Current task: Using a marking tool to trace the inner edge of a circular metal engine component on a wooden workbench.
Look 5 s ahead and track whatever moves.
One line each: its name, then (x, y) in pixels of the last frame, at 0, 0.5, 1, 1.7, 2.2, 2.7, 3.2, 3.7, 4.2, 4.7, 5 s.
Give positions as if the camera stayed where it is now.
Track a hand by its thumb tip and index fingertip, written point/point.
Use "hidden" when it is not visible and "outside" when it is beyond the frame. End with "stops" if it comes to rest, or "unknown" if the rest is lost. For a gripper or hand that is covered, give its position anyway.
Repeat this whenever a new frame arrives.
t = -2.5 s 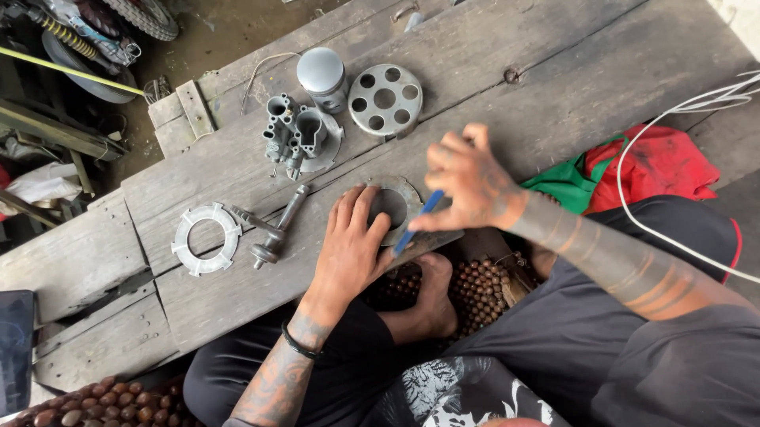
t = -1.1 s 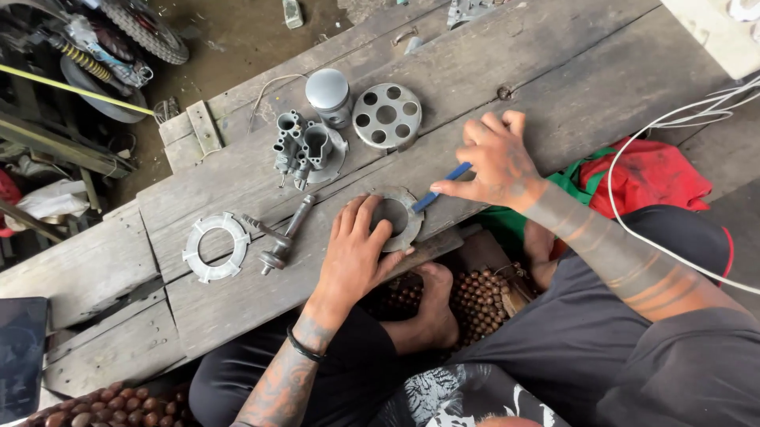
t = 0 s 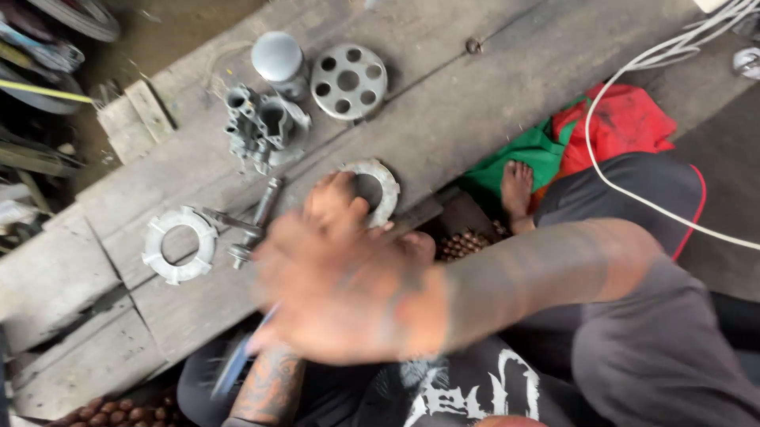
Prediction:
blue-handled wire brush: (249, 342) hidden hidden (408, 323) (412, 123) (214, 397) (256, 391) (298, 385) (403, 251) (447, 157) (447, 161)
dark gray toothed metal ring: (363, 195) (367, 201) (365, 204) (364, 207) (363, 210) stops
left hand: (330, 198)/(318, 214) (396, 227)/(361, 217) (396, 231)/(361, 222) (391, 239)/(362, 224) (391, 241)/(363, 224) (396, 245)/(368, 224) (391, 246)/(365, 230) (391, 247)/(365, 228) (386, 250)/(364, 227) (391, 247)/(360, 230) (392, 245)/(361, 230)

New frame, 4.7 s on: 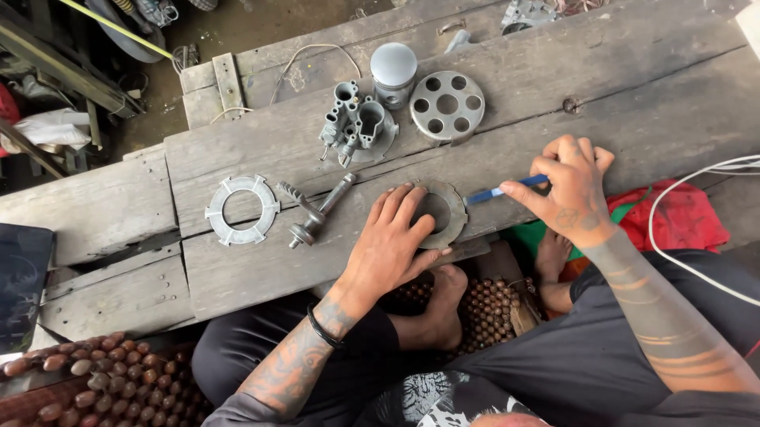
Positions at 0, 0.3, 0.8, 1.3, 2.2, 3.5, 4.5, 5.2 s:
blue-handled wire brush: (522, 184) (521, 188) (512, 185) (484, 220) (494, 216) (604, 100) (522, 199) (583, 163)
right hand: (495, 191)/(541, 188) (494, 193)/(542, 191) (484, 192)/(531, 193) (466, 218)/(514, 214) (472, 215)/(523, 210) (619, 107)/(617, 127) (511, 186)/(544, 196) (592, 152)/(589, 183)

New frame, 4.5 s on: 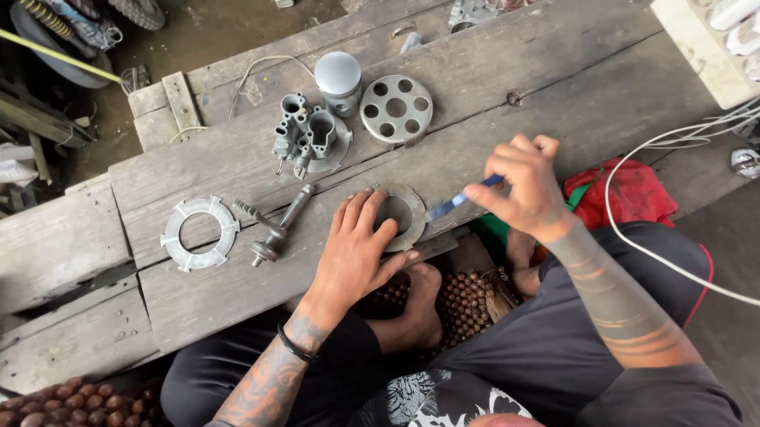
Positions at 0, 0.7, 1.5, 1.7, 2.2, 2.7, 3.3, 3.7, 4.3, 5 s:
blue-handled wire brush: (477, 190) (528, 149) (462, 190) (451, 206) (497, 145) (499, 174) (548, 146) (551, 128) (463, 187) (450, 208)
right hand: (464, 178)/(498, 184) (533, 137)/(537, 168) (436, 200)/(479, 199) (429, 210)/(475, 206) (474, 141)/(508, 160) (489, 166)/(522, 168) (539, 141)/(561, 150) (537, 127)/(559, 137) (440, 189)/(486, 190) (432, 208)/(470, 198)

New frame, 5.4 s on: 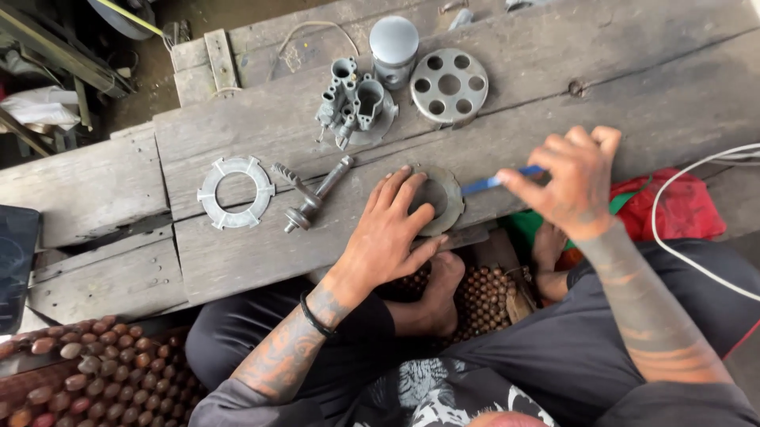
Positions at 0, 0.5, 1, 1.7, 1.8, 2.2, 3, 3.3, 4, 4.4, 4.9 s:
blue-handled wire brush: (513, 176) (500, 189) (482, 213) (491, 203) (512, 181) (492, 201) (525, 146) (531, 138) stops
left hand: (448, 238)/(423, 218) (438, 242)/(420, 225) (431, 249)/(425, 225) (413, 246)/(428, 226) (410, 245)/(427, 225) (432, 255)/(424, 227) (447, 252)/(425, 229) (446, 250)/(422, 221) stops
right hand: (486, 180)/(529, 181) (477, 192)/(519, 191) (469, 206)/(511, 202) (475, 202)/(518, 200) (488, 185)/(531, 187) (478, 197)/(521, 194) (519, 152)/(529, 140) (449, 268)/(428, 264) (377, 343)/(337, 310) (449, 185)/(455, 172) (559, 142)/(574, 73)

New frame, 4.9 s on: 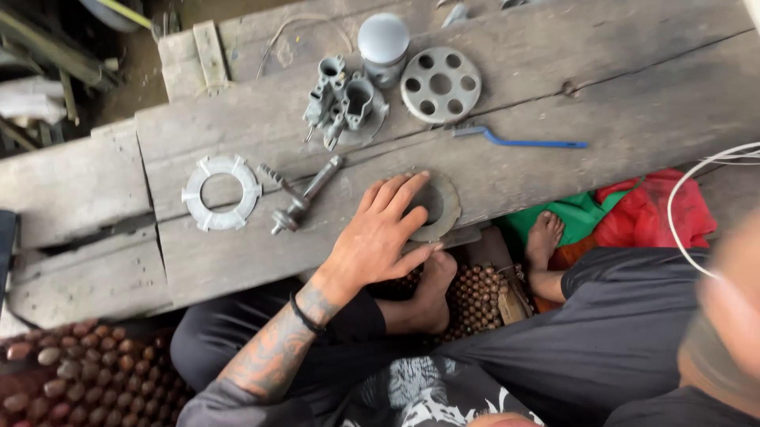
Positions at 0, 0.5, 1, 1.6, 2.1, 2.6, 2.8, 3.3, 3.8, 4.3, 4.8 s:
blue-handled wire brush: (520, 142) (520, 142) (487, 207) (467, 220) (491, 189) (486, 198) (486, 211) (494, 197) (475, 222) (503, 185) (509, 190)
dark gray toothed metal ring: (425, 205) (425, 202) (420, 200) (416, 205) (418, 208) (418, 208) (420, 210) (420, 217) (421, 221) (422, 219) (425, 215)
left hand: (439, 248)/(416, 221) (434, 248)/(415, 219) (429, 248)/(414, 215) (423, 255)/(414, 211) (425, 247)/(421, 201) (424, 252)/(422, 188) (431, 254)/(414, 184) (436, 260)/(410, 195) (433, 263)/(413, 203) (439, 263)/(411, 200) (444, 254)/(413, 203)
right hand: (559, 140)/(576, 69) (608, 170)/(621, 66) (506, 187)/(503, 193) (459, 207)/(490, 204) (484, 171)/(513, 184) (484, 177)/(507, 188) (478, 188)/(505, 197) (487, 174)/(513, 185) (470, 195)/(501, 204) (501, 163)/(526, 177) (494, 168)/(524, 181)

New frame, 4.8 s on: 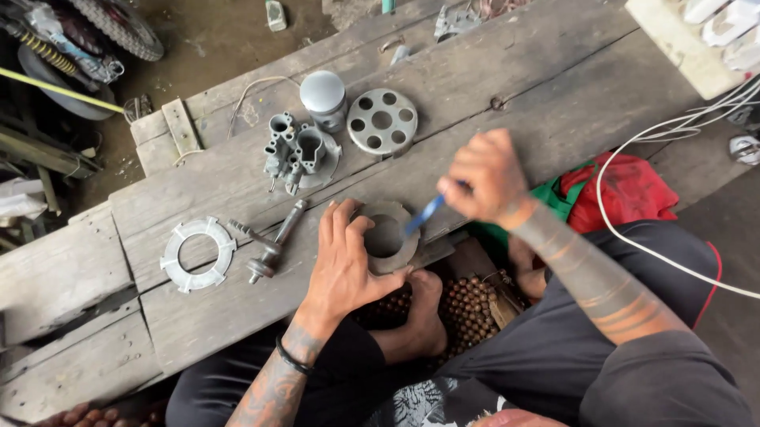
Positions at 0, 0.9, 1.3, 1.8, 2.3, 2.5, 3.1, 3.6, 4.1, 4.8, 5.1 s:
blue-handled wire brush: (442, 199) (441, 208) (438, 197) (430, 204) (419, 220) (425, 222) (429, 223) (431, 219) (446, 193) (424, 231) (422, 234)
left hand: (409, 269)/(369, 227) (401, 266)/(365, 226) (403, 269)/(364, 228) (401, 270)/(365, 228) (404, 271)/(370, 230) (401, 270)/(365, 227) (399, 271)/(365, 228) (405, 278)/(367, 230) (403, 271)/(366, 228) (405, 280)/(369, 228) (400, 284)/(368, 228)
right hand: (435, 182)/(466, 189) (434, 188)/(464, 193) (432, 179)/(465, 185) (426, 186)/(458, 191) (413, 201)/(446, 204) (419, 201)/(454, 210) (421, 200)/(456, 210) (423, 197)/(456, 203) (440, 174)/(473, 183) (418, 205)/(453, 213) (413, 219)/(444, 219)

